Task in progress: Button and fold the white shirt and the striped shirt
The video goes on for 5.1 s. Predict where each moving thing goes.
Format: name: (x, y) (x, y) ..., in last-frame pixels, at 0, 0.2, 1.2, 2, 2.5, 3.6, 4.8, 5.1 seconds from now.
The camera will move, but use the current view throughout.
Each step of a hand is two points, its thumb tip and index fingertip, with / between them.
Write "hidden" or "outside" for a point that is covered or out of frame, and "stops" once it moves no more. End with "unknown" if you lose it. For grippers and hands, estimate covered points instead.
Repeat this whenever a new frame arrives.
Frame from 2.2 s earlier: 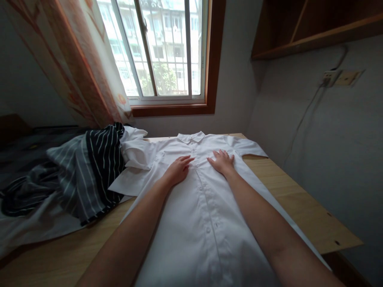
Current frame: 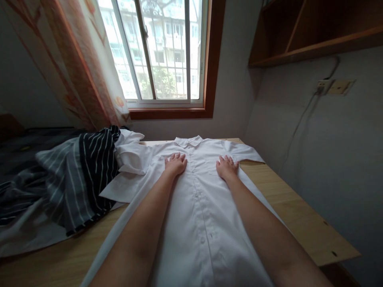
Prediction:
left hand: (186, 159)/(185, 155) (180, 158)/(175, 154) (191, 184)/(192, 176) (190, 182)/(197, 180) (187, 186)/(193, 182) (192, 187)/(195, 184) (196, 184)/(194, 185) (195, 183)/(193, 187)
right hand: (218, 162)/(220, 157) (218, 161)/(220, 157) (203, 184)/(200, 177) (205, 174)/(200, 172) (194, 189)/(196, 180) (203, 180)/(201, 183) (200, 183)/(199, 185) (199, 182)/(198, 184)

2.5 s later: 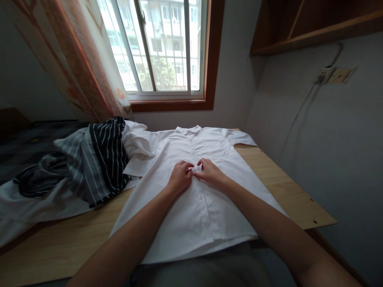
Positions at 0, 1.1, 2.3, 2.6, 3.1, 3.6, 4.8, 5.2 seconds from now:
left hand: (189, 171)/(194, 167) (193, 172)/(196, 169) (197, 169)/(195, 170) (196, 168)/(194, 172) (196, 167)/(192, 173) (195, 167)/(192, 173) stops
right hand: (195, 174)/(197, 166) (203, 166)/(202, 168) (200, 168)/(199, 170) (200, 167)/(199, 169) (198, 167)/(198, 168) (200, 168)/(197, 171) (198, 170)/(195, 170) (198, 171)/(197, 172)

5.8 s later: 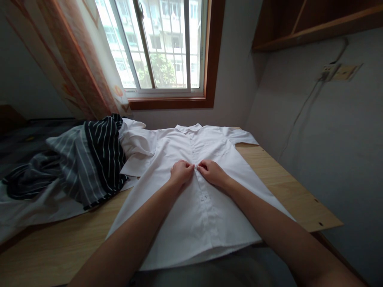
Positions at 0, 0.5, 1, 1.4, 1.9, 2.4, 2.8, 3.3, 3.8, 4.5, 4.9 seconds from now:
left hand: (193, 165)/(192, 172) (193, 164)/(193, 169) (194, 167)/(194, 171) (193, 168)/(193, 171) (189, 166)/(190, 164) (191, 167)/(190, 159) (192, 167)/(189, 159) unknown
right hand: (198, 167)/(198, 171) (197, 164)/(197, 168) (197, 164)/(198, 171) (198, 164)/(198, 170) (206, 166)/(204, 165) (204, 166)/(203, 158) (206, 164)/(208, 157) unknown

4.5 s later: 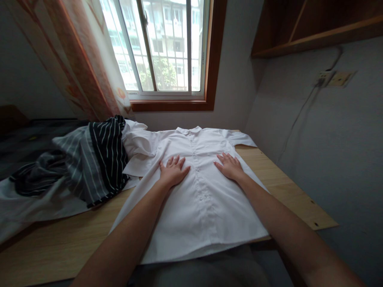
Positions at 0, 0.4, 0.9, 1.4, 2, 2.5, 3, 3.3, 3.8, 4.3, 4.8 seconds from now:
left hand: (189, 166)/(184, 159) (189, 165)/(184, 157) (189, 172)/(193, 167) (195, 181)/(196, 172) (194, 182)/(195, 173) (195, 182)/(195, 172) (195, 182)/(195, 172) (194, 182)/(198, 177) (194, 188)/(200, 185) (196, 188)/(201, 184) (195, 194)/(201, 193)

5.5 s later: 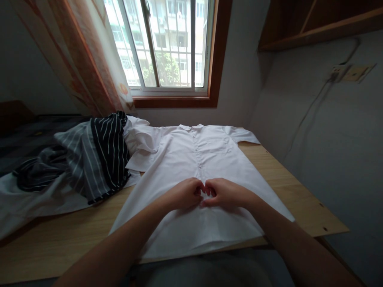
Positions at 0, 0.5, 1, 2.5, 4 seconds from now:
left hand: (199, 200)/(204, 196) (203, 197)/(204, 195) (203, 196)/(200, 197) (209, 195)/(203, 199) (210, 193)/(201, 193)
right hand: (204, 205)/(209, 198) (210, 191)/(211, 194) (211, 197)/(211, 198) (205, 195)/(207, 196) (206, 196)/(207, 200)

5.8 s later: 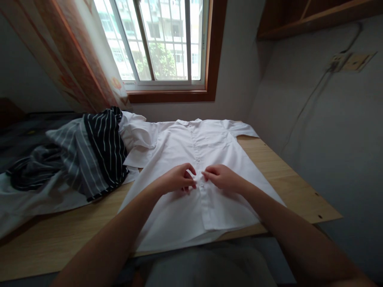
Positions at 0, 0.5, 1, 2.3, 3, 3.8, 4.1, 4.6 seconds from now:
white button-up shirt: (198, 166) (199, 166) (201, 168) (203, 179) (205, 182) (205, 196) (205, 192) (204, 189)
left hand: (197, 183)/(195, 176) (205, 181)/(205, 168) (209, 186)/(208, 173) (222, 263)/(223, 206) (199, 163)/(199, 154) (201, 181)/(197, 170) (195, 162)/(193, 154) (196, 161)/(192, 151)
right hand: (203, 173)/(207, 182) (205, 170)/(204, 162) (226, 179)/(225, 167) (215, 169)/(214, 159) (205, 157)/(203, 151) (200, 164)/(199, 155) (200, 161)/(201, 154) (200, 146)/(203, 141)

